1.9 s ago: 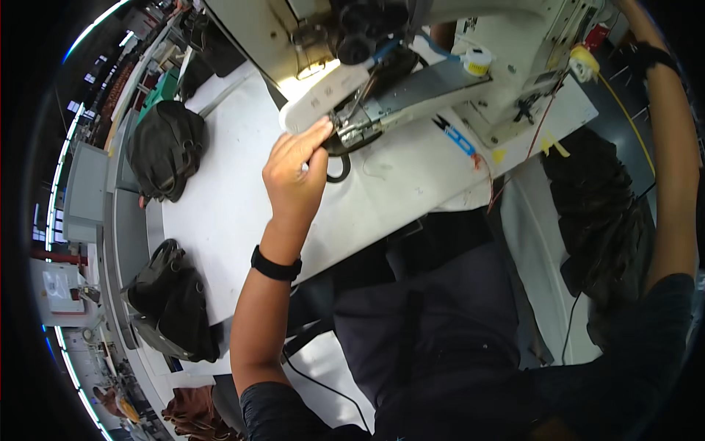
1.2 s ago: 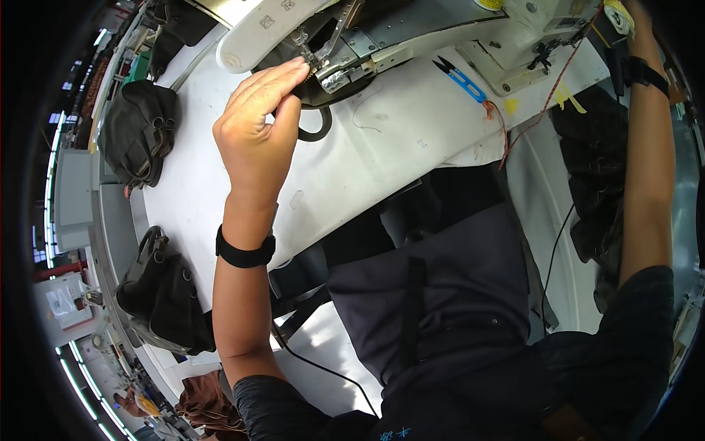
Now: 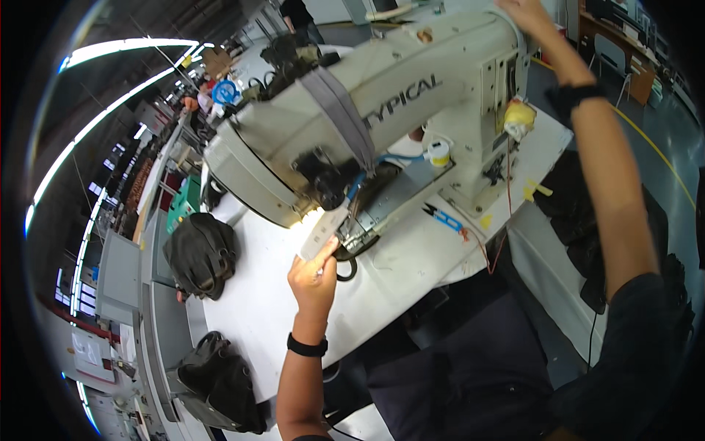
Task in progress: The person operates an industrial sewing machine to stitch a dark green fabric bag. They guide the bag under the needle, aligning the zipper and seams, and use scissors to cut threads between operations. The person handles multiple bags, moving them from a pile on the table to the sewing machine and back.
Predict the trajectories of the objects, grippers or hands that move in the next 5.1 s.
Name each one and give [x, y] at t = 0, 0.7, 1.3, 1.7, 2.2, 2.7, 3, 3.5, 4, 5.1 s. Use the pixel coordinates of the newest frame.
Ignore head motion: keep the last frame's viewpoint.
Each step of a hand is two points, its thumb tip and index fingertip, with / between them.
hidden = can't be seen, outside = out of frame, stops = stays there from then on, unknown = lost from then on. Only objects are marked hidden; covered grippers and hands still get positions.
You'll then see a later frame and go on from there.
dark green fabric bag with handles and zipper: [359, 215] [344, 217] [282, 254] [283, 260] [313, 301] [375, 332] [370, 329] [356, 325] [349, 313] [349, 311]
left hand: [324, 257]/[330, 243] [329, 267]/[325, 222] [315, 276]/[323, 255] [305, 288]/[303, 262] [233, 282]/[232, 273] [331, 249]/[337, 249] [333, 244]/[336, 244] [327, 234]/[331, 231] [322, 221]/[320, 208] [387, 348]/[380, 332]
right hand: [501, 3]/[508, 8] [415, 224]/[403, 214] [346, 224]/[346, 231] [356, 225]/[351, 231] [371, 233]/[357, 254] [361, 260]/[354, 259] [363, 262]/[358, 261] [366, 273]/[374, 282] [359, 261]/[364, 269] [396, 302]/[404, 306]

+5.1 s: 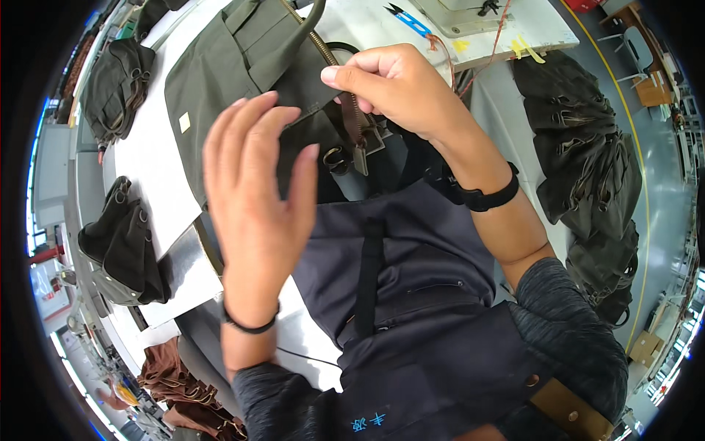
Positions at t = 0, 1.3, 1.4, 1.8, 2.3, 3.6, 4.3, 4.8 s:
dark green fabric bag with handles and zipper: [253, 88] [213, 77] [281, 72] [254, 56] [249, 51] [233, 37] [196, 45] [200, 41]
left hand: [298, 146]/[289, 108] [317, 65]/[319, 22] [278, 81]/[275, 26] [310, 130]/[256, 71] [313, 114]/[267, 74] unknown
right hand: [325, 79]/[335, 95] [319, 88]/[324, 113] [318, 90]/[326, 117] [313, 82]/[330, 118] [313, 87]/[344, 120] [286, 32]/[293, 58] [285, 8]/[281, 31] [281, 8]/[273, 22]

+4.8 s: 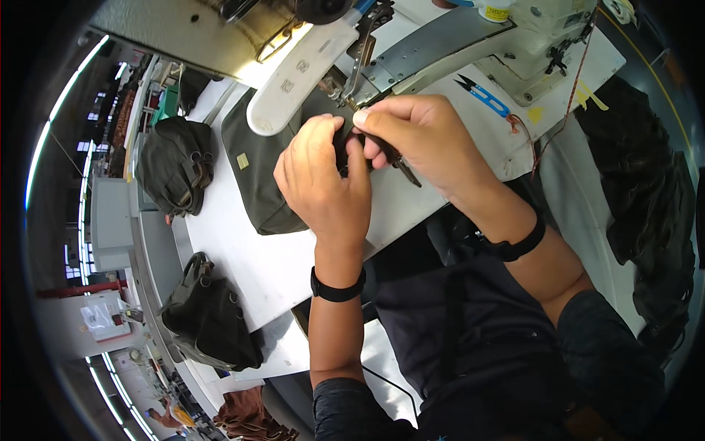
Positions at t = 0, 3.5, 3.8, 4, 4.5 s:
dark green fabric bag with handles and zipper: [275, 160] [271, 164] [281, 144] [282, 151] [267, 149]
left hand: [344, 138]/[339, 120] [332, 116]/[333, 110] [332, 113]/[331, 103] [309, 125]/[307, 113] [314, 124]/[314, 111]

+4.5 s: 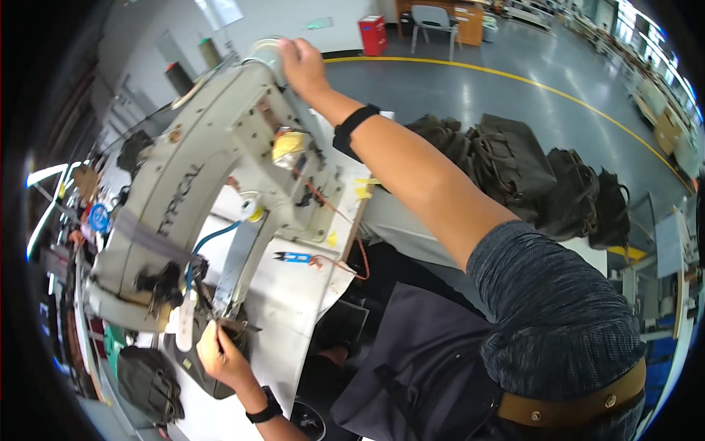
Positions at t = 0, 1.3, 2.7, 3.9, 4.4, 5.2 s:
dark green fabric bag with handles and zipper: [201, 355] [249, 377] [276, 372] [272, 365] [263, 367] [261, 368]
left hand: [216, 331]/[212, 324] [219, 321]/[222, 328] [234, 329]/[236, 324] [230, 322]/[226, 320] [233, 317]/[228, 321] [232, 321]/[233, 323]
right hand: [277, 42]/[284, 51] [239, 301]/[230, 298] [247, 324]/[237, 328] [240, 311]/[246, 310] [228, 295]/[220, 297] [224, 305]/[226, 298]

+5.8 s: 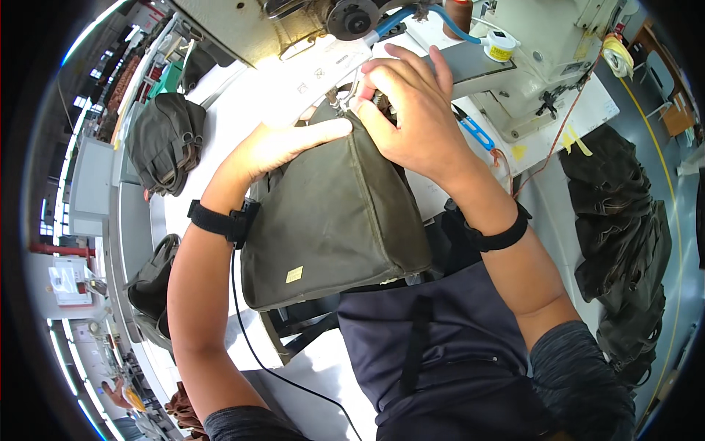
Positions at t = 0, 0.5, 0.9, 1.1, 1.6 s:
left hand: [349, 126]/[312, 136] [323, 136]/[300, 135] [329, 141]/[299, 134] [313, 154]/[295, 138] [310, 136]/[305, 120]
right hand: [361, 103]/[370, 100] [360, 108]/[369, 103] [360, 109]/[371, 103] [352, 120]/[363, 109] [351, 126]/[357, 103]

